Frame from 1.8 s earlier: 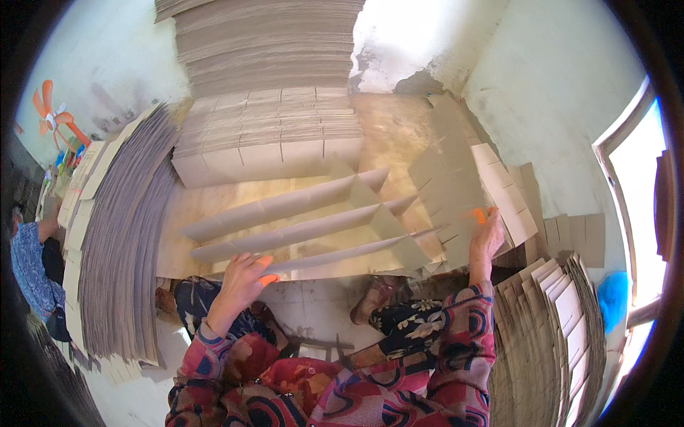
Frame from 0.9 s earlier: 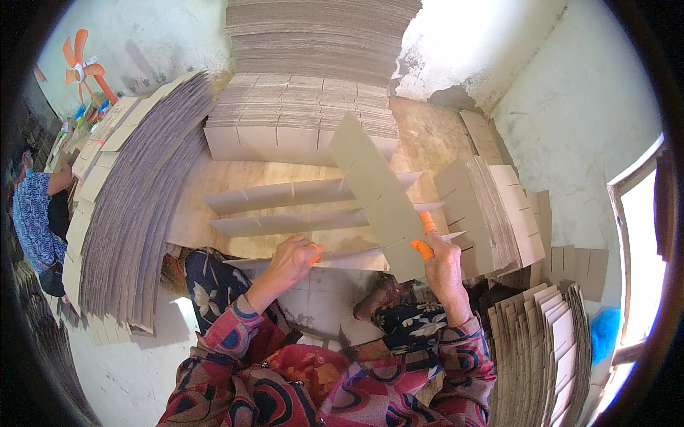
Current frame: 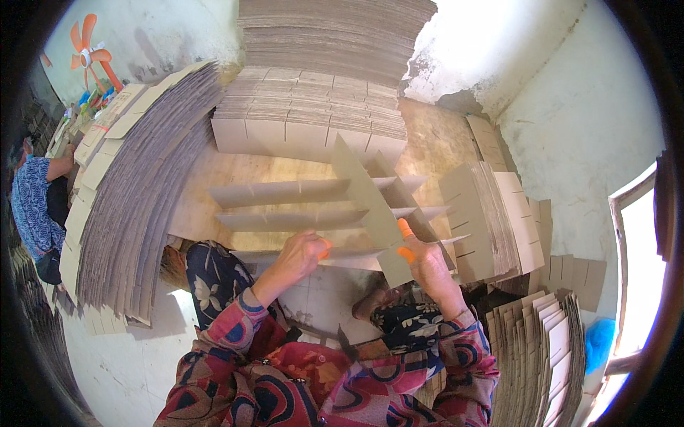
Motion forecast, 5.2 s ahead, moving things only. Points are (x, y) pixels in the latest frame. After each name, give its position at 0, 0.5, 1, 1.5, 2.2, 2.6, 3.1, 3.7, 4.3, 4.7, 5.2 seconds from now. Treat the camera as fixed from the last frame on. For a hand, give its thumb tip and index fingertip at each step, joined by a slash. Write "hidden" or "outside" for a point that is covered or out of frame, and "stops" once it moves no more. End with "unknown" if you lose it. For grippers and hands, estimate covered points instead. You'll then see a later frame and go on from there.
cardboard divider grid: (329, 220) (337, 214) (339, 212) (340, 208) (341, 205) (342, 212) (338, 213) (355, 215) (341, 216) (339, 216) (321, 213)
short slotted cardboard strip: hidden hidden hidden hidden hidden hidden hidden hidden (494, 207) (508, 168) (351, 190)
left hand: (327, 253)/(330, 245) (322, 247)/(328, 241) (325, 247)/(330, 242) (332, 253)/(331, 239) (351, 220)/(347, 212) (334, 179)/(344, 171) (327, 175)/(333, 174) (316, 217)/(321, 186) (283, 253)/(283, 235) (290, 258)/(286, 236) (306, 263)/(306, 245)
right hand: (407, 253)/(407, 223) (412, 248)/(416, 214) (399, 255)/(405, 216) (403, 260)/(408, 223) (395, 265)/(399, 230) (397, 268)/(405, 233) (395, 268)/(395, 232) (483, 247)/(494, 232) (487, 237)/(498, 238) (510, 221)/(517, 213) (377, 231)/(389, 196)

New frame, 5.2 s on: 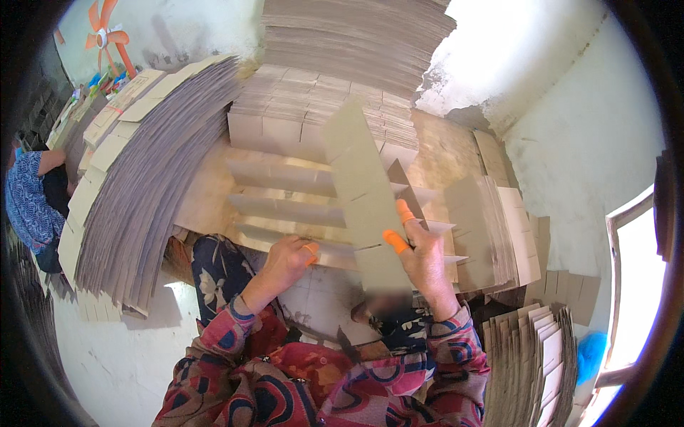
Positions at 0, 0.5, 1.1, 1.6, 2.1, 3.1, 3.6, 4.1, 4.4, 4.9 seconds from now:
cardboard divider grid: (331, 216) (328, 215) (328, 211) (343, 210) (350, 213) (350, 215) (366, 217) (366, 215) (353, 216) (353, 209)
short slotted cardboard strip: hidden hidden (372, 199) (381, 206) (382, 215) (382, 221) (390, 222) (393, 222) (388, 219) (383, 203)
short slotted cardboard strip: (366, 194) (354, 197) (336, 203) (336, 203) (331, 216) (329, 218) (341, 214) (343, 217) (343, 222) (342, 210)
short slotted cardboard strip: hidden hidden hidden hidden hidden hidden hidden (494, 221) (497, 165) (319, 191)
left hand: (313, 263)/(316, 245) (308, 249)/(315, 243) (315, 246)/(318, 240) (313, 246)/(320, 237) (315, 249)/(322, 244) (315, 238)/(325, 232) (310, 236)/(317, 222) (293, 262)/(294, 242) (291, 269)/(283, 241) (284, 261)/(288, 254)
right hand: (389, 235)/(403, 202) (374, 229)/(384, 196) (352, 231)/(353, 202) (354, 234)/(357, 205) (349, 239)/(345, 222) (479, 248)/(488, 240) (485, 252)/(498, 244) (492, 245)/(499, 244) (491, 223)/(508, 211) (346, 229)/(357, 187)

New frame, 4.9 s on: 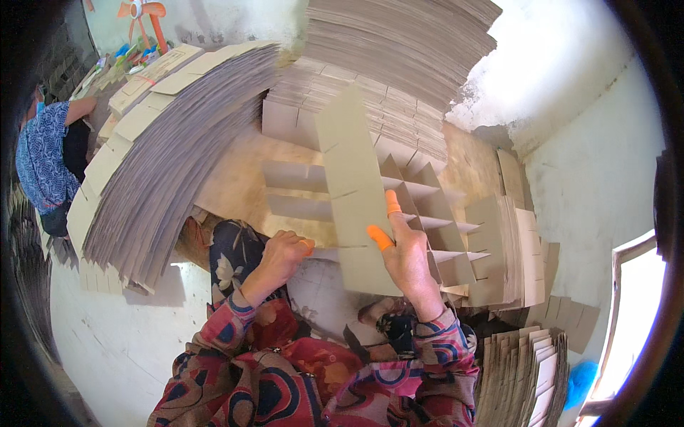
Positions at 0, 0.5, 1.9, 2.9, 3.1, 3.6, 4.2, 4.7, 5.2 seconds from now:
cardboard divider grid: (379, 211) (374, 214) (363, 217) (364, 221) (366, 216) (357, 223) (251, 138) (179, 70) (179, 70)
short slotted cardboard strip: (408, 209) (407, 208) (369, 214) (373, 219) (372, 217) hidden hidden hidden hidden
short slotted cardboard strip: (369, 211) (369, 200) hidden (327, 218) (320, 206) hidden hidden hidden hidden
short slotted cardboard strip: (355, 190) (334, 196) (316, 197) hidden hidden hidden hidden hidden hidden
left hand: (304, 255)/(310, 248) (310, 253)/(316, 246) (307, 231)/(305, 219) (309, 263)/(323, 205) (315, 253)/(335, 204) (319, 205)/(330, 197) (248, 178)/(255, 142) (197, 169)/(187, 140) (333, 290)/(336, 281)
right hand: (376, 231)/(393, 192) (358, 226)/(363, 188) (345, 251)/(343, 217) (406, 190)/(427, 170) (409, 192)/(435, 176) (385, 247)/(396, 237) (454, 244)/(472, 229) (485, 280)/(489, 273) (494, 276)/(507, 277)

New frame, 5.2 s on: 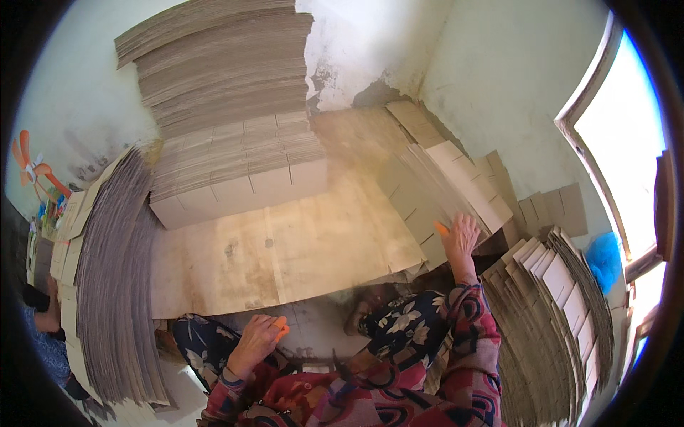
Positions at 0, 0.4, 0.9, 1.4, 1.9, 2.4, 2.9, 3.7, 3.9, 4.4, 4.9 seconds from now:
short slotted cardboard strip: hidden (435, 197) (421, 169) (331, 157) (361, 148) (354, 156) (323, 152) (324, 144) (324, 146) (303, 160) (312, 159)
long slotted cardboard strip: hidden hidden hidden hidden hidden hidden (231, 192) (258, 222) (256, 221) (254, 227) (271, 235)
left hand: (286, 331)/(283, 323) (281, 329)/(277, 323) (263, 324)/(258, 313) (258, 202)/(247, 183) (351, 254)/(345, 220) (332, 309)/(330, 292) (260, 182)/(259, 171) (286, 213)/(289, 210) (286, 214)/(289, 209) (299, 221)/(298, 215) (309, 244)/(308, 222)
right hand: (442, 225)/(455, 218) (445, 219)/(446, 215) (453, 195)/(454, 194) (356, 191)/(365, 184) (383, 175)/(388, 172) (373, 184)/(377, 178) (348, 187)/(356, 181) (350, 189)/(356, 174) (352, 191)/(357, 173) (342, 209)/(343, 179) (341, 219)/(342, 188)

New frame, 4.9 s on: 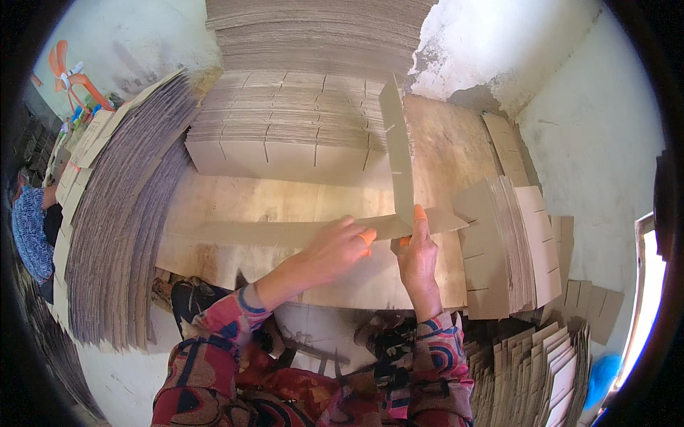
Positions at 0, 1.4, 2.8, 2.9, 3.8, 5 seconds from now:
short slotted cardboard strip: (399, 155) (399, 143) (392, 162) (392, 162) (406, 182) (399, 243)
long slotted cardboard strip: (321, 233) (340, 253) (347, 264) (346, 264) (351, 276) (329, 298)
long slotted cardboard strip: hidden (294, 168) (344, 217) (344, 217) (352, 232) (330, 260)
long slotted cardboard strip: hidden hidden (292, 154) (291, 153) (309, 167) (319, 215)
left hand: (362, 259)/(371, 234) (339, 162)/(341, 161) (331, 152)/(335, 142) (332, 151)/(334, 144) (353, 156)/(359, 152) (344, 254)/(334, 227)
right hand: (405, 236)/(422, 204) (406, 240)/(421, 204) (410, 257)/(418, 220) (410, 257)/(419, 220) (414, 272)/(428, 236) (419, 295)/(422, 264)

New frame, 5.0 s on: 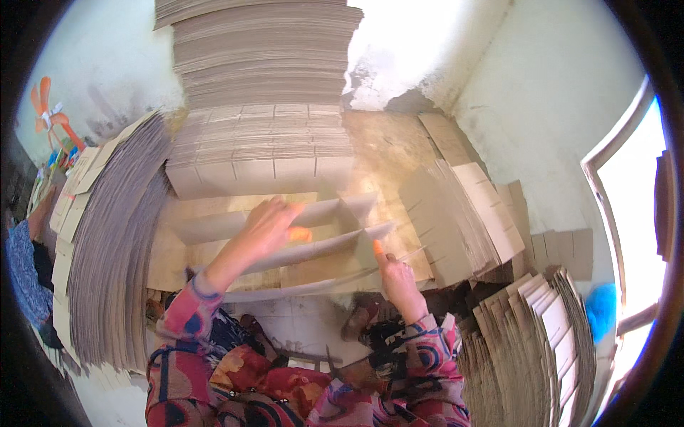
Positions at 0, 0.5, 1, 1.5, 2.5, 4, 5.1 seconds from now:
short slotted cardboard strip: (356, 230) (359, 242) (361, 248) (353, 236) (336, 210) (373, 245) hidden
long slotted cardboard strip: (305, 288) (309, 285) (307, 284) (296, 289) (299, 289) (303, 288) (288, 288)
long slotted cardboard strip: (299, 254) (294, 251) (289, 253) (277, 250) (274, 252) (289, 252) (270, 254)
long slotted cardboard strip: (283, 217) (279, 221) (274, 221) (266, 222) (261, 224) (277, 223) (259, 224)
short slotted cardboard strip: hidden (457, 210) (449, 182) (329, 226) (321, 237) (320, 251) (320, 251)
short slotted cardboard strip: hidden hidden hidden hidden hidden (456, 212) (348, 194)
left hand: (307, 238)/(295, 218) (266, 289)/(262, 282) (267, 299)/(260, 284) (273, 295)/(266, 289) (280, 287)/(275, 286) (271, 300)/(262, 281) (258, 299)/(253, 286)
right hand: (384, 272)/(379, 243) (452, 248)/(466, 234) (466, 227)/(474, 221) (367, 267)/(367, 230) (350, 262)/(342, 228) (464, 247)/(470, 235) (384, 249)/(399, 214)

